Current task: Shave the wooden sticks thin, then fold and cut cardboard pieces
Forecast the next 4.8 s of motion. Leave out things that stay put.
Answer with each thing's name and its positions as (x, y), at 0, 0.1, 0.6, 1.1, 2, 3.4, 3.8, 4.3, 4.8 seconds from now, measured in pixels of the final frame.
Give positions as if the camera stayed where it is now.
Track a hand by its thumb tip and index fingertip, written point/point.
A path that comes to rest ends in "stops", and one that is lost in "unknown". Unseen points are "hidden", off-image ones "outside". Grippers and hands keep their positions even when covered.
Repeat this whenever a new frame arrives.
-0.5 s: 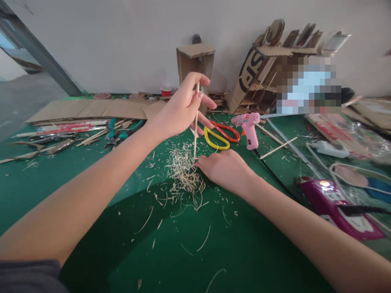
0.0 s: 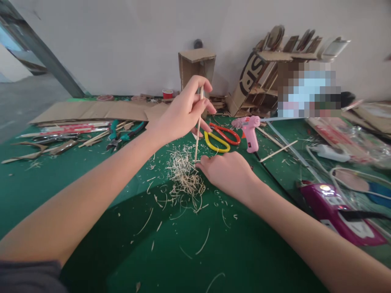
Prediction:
small metal craft knife: (198, 163) (198, 162) (199, 165) (198, 165) (200, 152) (204, 147) (203, 146) (202, 141) (202, 139)
left hand: (208, 101)/(214, 92) (208, 102)/(213, 92) (209, 102)/(213, 92) (212, 104)/(215, 93) (201, 96)/(201, 93) (208, 96)/(204, 98) stops
right hand: (202, 165)/(209, 167) (201, 163)/(210, 164) (203, 170)/(209, 172) (203, 168)/(208, 172) (210, 159)/(200, 151) (211, 152)/(199, 145) (209, 154)/(199, 141) (212, 156)/(197, 136) (214, 157)/(199, 135)

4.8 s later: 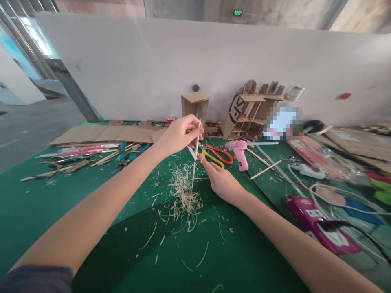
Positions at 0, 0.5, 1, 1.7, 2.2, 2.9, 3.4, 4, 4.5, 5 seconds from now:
thin wooden stick: (196, 153) (194, 154) (195, 154) (195, 150) (195, 148) (190, 146) (195, 150) stops
small metal craft knife: (200, 160) (198, 163) (199, 163) (210, 160) (209, 159) (209, 162) (205, 166) (206, 168) (204, 165) (203, 162)
left hand: (204, 131)/(202, 132) (201, 129)/(199, 131) (203, 130)/(200, 132) (199, 125)/(197, 128) (196, 124)/(197, 124) (190, 122)/(193, 121) (195, 125)/(198, 123) (198, 127)/(202, 126) (196, 126)/(196, 124) (198, 127)/(199, 124)
right hand: (211, 175)/(198, 157) (209, 177)/(195, 161) (210, 175)/(197, 160) (214, 169)/(206, 155) (212, 166)/(208, 152) (214, 170)/(205, 159) (213, 174)/(203, 164) (213, 174)/(204, 169) (212, 173)/(202, 160) (215, 175)/(201, 161)

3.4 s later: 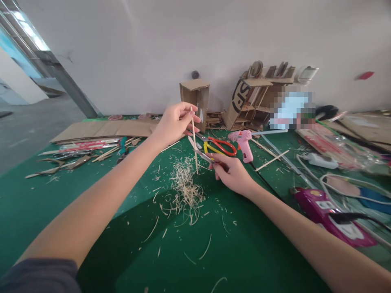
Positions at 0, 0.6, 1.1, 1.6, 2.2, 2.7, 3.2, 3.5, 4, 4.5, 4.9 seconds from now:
small metal craft knife: (207, 158) (208, 160) (206, 157) (204, 153) (199, 164) (201, 150) (200, 152) (200, 150) (197, 166) (200, 150) (200, 154)
right hand: (215, 166)/(204, 156) (215, 166)/(206, 161) (214, 165)/(203, 152) (217, 167)/(202, 153) (220, 172)/(200, 160) stops

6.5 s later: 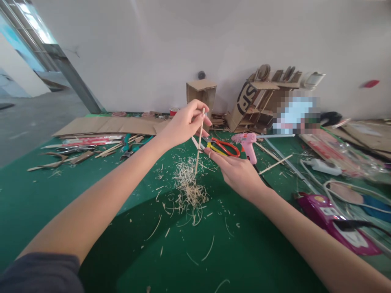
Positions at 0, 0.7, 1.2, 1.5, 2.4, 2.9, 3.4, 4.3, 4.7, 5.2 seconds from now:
small metal craft knife: (204, 151) (202, 155) (200, 161) (201, 158) (204, 149) (201, 154) (199, 164) (202, 160) (203, 157) (205, 153)
left hand: (203, 115)/(207, 114) (203, 115)/(208, 114) (203, 115)/(209, 111) (207, 118)/(209, 113) (206, 117)/(210, 113) (206, 116)/(211, 114) (204, 115)/(211, 114) (208, 125)/(216, 107) (209, 125)/(213, 110) (209, 124)/(212, 110)
right hand: (226, 168)/(205, 153) (226, 168)/(204, 156) (224, 171)/(202, 161) (224, 169)/(201, 157) (224, 166)/(204, 149) (224, 166)/(202, 153) (221, 169)/(203, 156) unknown

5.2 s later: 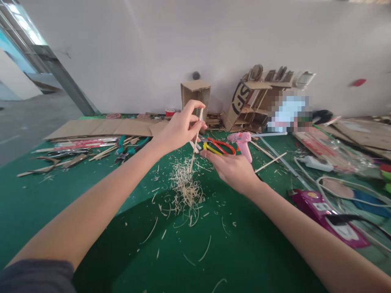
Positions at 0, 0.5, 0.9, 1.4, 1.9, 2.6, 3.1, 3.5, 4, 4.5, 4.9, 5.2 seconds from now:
small metal craft knife: (200, 153) (197, 159) (194, 160) (201, 149) (198, 158) (198, 163) (197, 163) (198, 164) (197, 159) (199, 156) (195, 161) (196, 158)

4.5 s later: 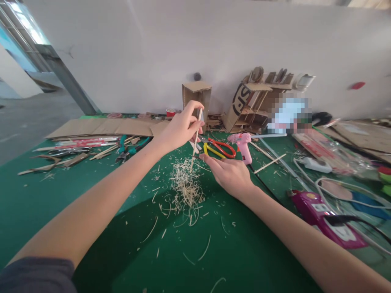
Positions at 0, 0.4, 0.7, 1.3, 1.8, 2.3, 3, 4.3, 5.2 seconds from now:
small metal craft knife: (199, 156) (195, 161) (197, 158) (195, 166) (198, 158) (196, 167) (197, 165) (197, 159) (196, 158)
right hand: (218, 165)/(203, 156) (215, 169)/(200, 161) (215, 169)/(200, 161) (213, 169)/(199, 163) (215, 166)/(202, 159) (214, 169)/(201, 164) (213, 168)/(201, 162) stops

